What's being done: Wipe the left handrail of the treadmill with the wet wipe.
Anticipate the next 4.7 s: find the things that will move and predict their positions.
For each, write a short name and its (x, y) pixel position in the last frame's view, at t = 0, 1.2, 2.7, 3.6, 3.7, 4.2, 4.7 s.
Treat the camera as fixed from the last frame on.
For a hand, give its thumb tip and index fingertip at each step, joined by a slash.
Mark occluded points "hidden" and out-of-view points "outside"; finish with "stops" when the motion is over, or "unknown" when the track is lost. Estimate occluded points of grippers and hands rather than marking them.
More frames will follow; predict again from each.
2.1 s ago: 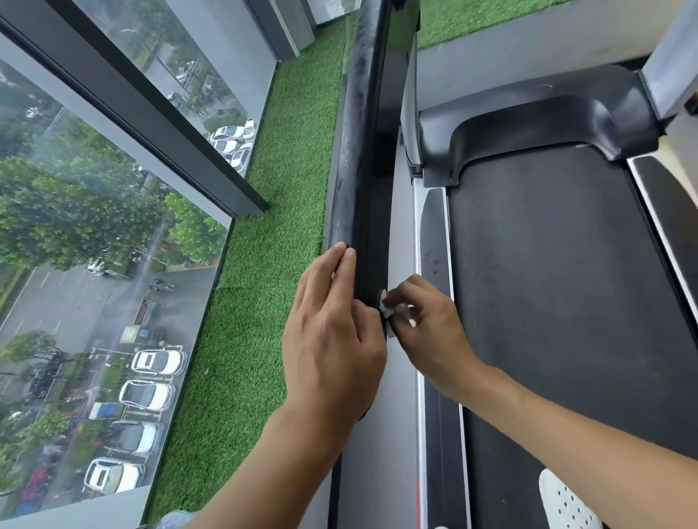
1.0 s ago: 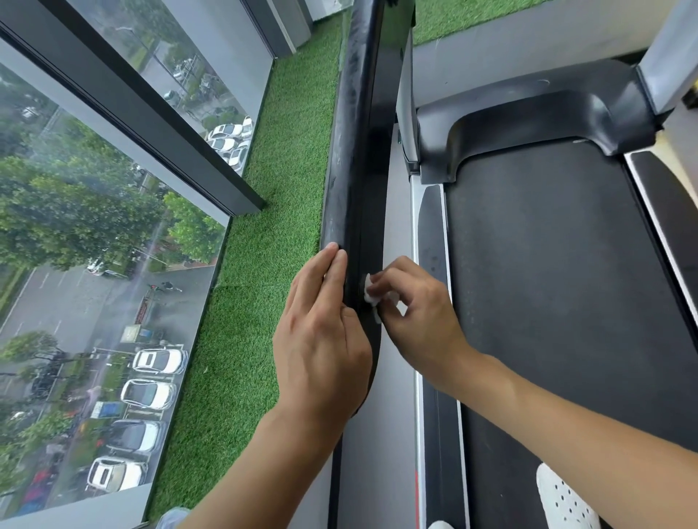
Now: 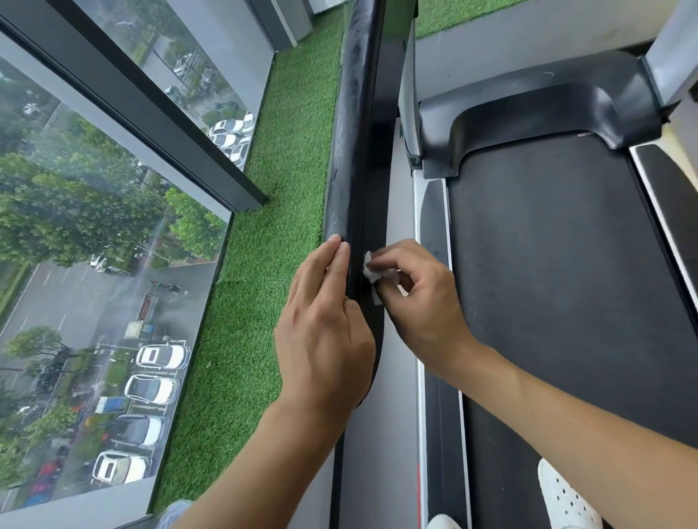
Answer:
crumpled white wet wipe: (373, 273) (378, 278) (383, 305) (381, 355) (376, 345) (374, 381) (386, 341)
right hand: (378, 271)/(364, 267) (376, 260)/(373, 264) (386, 308)/(380, 307) (376, 351)/(366, 355) (379, 348)/(370, 350) (377, 378)/(372, 387) (387, 336)/(381, 341)

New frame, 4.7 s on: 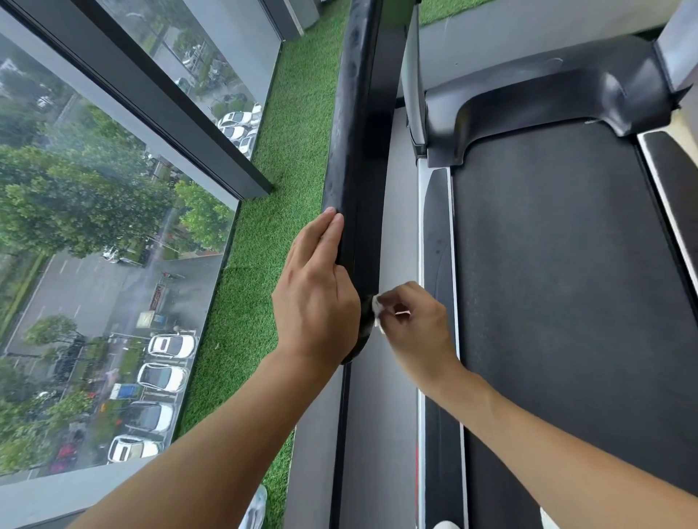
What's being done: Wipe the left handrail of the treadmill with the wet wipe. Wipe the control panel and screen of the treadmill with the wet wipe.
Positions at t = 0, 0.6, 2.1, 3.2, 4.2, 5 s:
crumpled white wet wipe: (378, 311) (370, 295) outside outside outside outside
left hand: (324, 264)/(333, 213) (326, 266)/(335, 212) outside outside outside outside
right hand: (380, 307)/(373, 310) (367, 290)/(365, 292) outside outside outside outside

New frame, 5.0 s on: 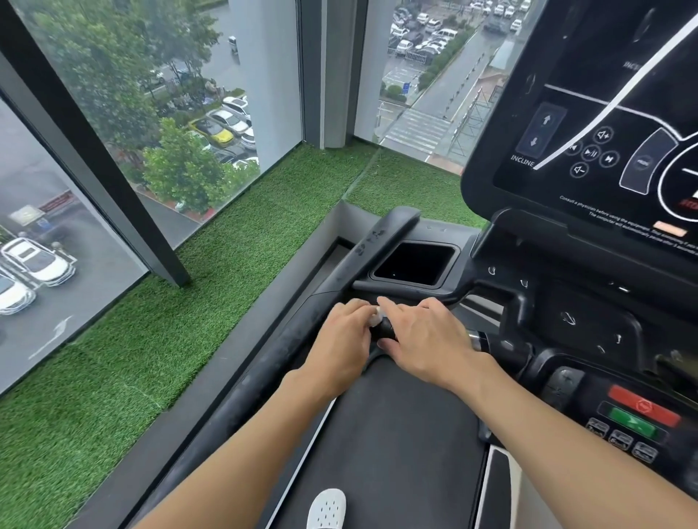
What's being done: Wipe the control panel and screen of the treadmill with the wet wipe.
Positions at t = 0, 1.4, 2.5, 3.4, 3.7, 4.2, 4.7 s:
crumpled white wet wipe: (376, 317) (339, 320) hidden hidden (504, 342) (496, 346) (513, 335)
left hand: (356, 325)/(374, 320) (325, 323)/(333, 319) (332, 333)/(341, 308) (501, 360)/(500, 311) stops
right hand: (376, 334)/(379, 296) (391, 328)/(387, 302) (361, 325)/(348, 319) (525, 372)/(505, 352) (525, 353)/(504, 349) (519, 357)/(496, 350) (525, 326)/(505, 314)

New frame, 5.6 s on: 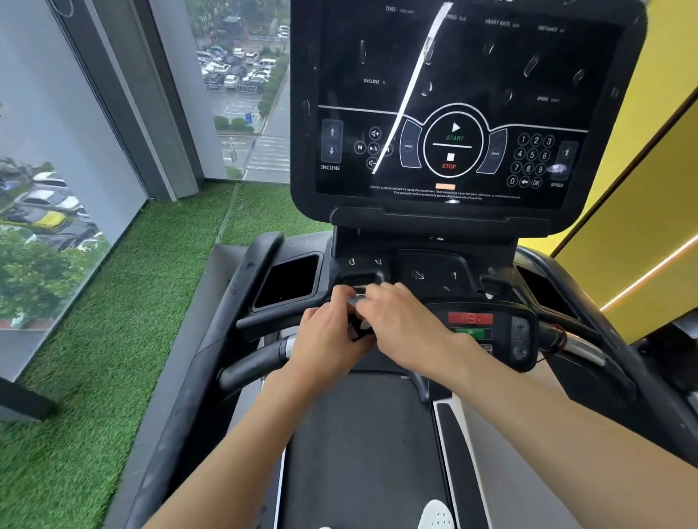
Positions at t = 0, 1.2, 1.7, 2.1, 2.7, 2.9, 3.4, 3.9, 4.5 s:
crumpled white wet wipe: (362, 321) (570, 295) (545, 316) (547, 325) (547, 323) (549, 326) (550, 322) (550, 317) (643, 364)
left hand: (371, 332)/(355, 297) (554, 322)/(544, 283) (545, 333)/(537, 310) (541, 335)/(530, 307) (534, 340)/(526, 309) (546, 334)/(526, 307) (541, 335)/(530, 304) (535, 341)/(529, 305) (626, 364)/(605, 340)
right hand: (378, 313)/(357, 309) (571, 294)/(551, 283) (548, 319)/(533, 318) (557, 324)/(545, 324) (554, 322)/(541, 321) (556, 327)/(545, 329) (559, 319)/(547, 318) (556, 324)/(541, 321) (652, 363)/(639, 349)

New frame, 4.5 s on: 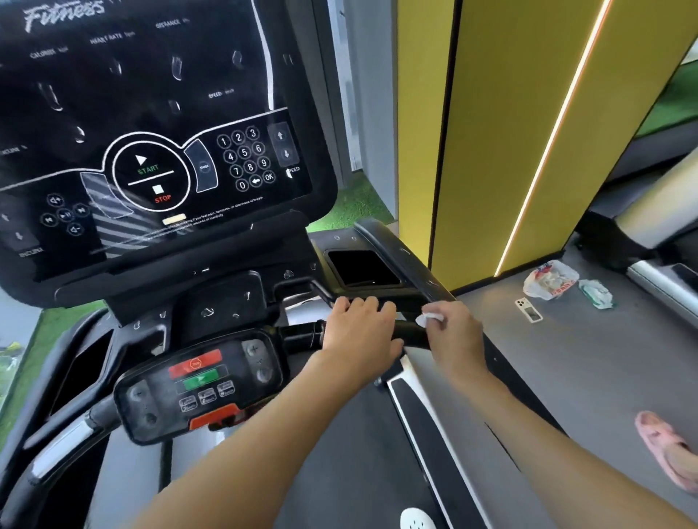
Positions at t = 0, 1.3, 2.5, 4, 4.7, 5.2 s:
crumpled white wet wipe: (429, 319) (419, 329) (434, 336) (421, 330) (197, 270) (17, 355)
left hand: (400, 331)/(386, 309) (404, 329)/(389, 315) (403, 330)/(389, 318) (395, 333)/(391, 310) (192, 271)/(212, 285) (5, 364)/(15, 356)
right hand: (434, 315)/(424, 304) (423, 336)/(411, 316) (434, 342)/(429, 322) (420, 334)/(414, 319) (185, 283)/(177, 269) (33, 379)/(3, 354)

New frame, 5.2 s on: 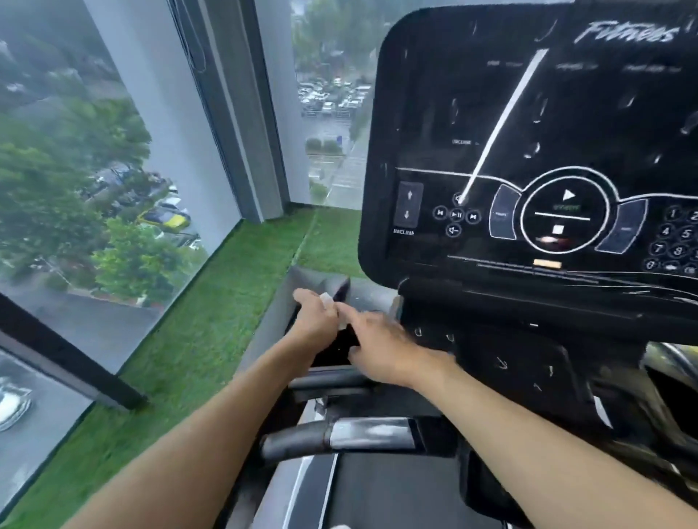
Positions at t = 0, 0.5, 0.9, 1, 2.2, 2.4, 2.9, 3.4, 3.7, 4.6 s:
crumpled white wet wipe: (330, 307) (347, 295) (358, 295) (357, 295) (358, 294) (367, 299) (378, 299) (381, 302) (381, 303) (356, 290)
left hand: (321, 309)/(327, 305) (344, 292)/(343, 301) (356, 293)/(347, 305) (356, 289)/(346, 300) (356, 291)/(355, 300) (358, 296)/(369, 296) (367, 294)/(374, 300) (373, 294)/(374, 303) (370, 297)/(379, 301) (346, 291)/(346, 298)
right hand: (352, 344)/(333, 305) (346, 346)/(361, 326) (345, 348)/(359, 333) (346, 348)/(360, 335) (345, 360)/(356, 344) (346, 361)/(356, 341) (348, 363)/(358, 341) (348, 364)/(357, 340) (354, 358)/(372, 320) (352, 358)/(373, 324)

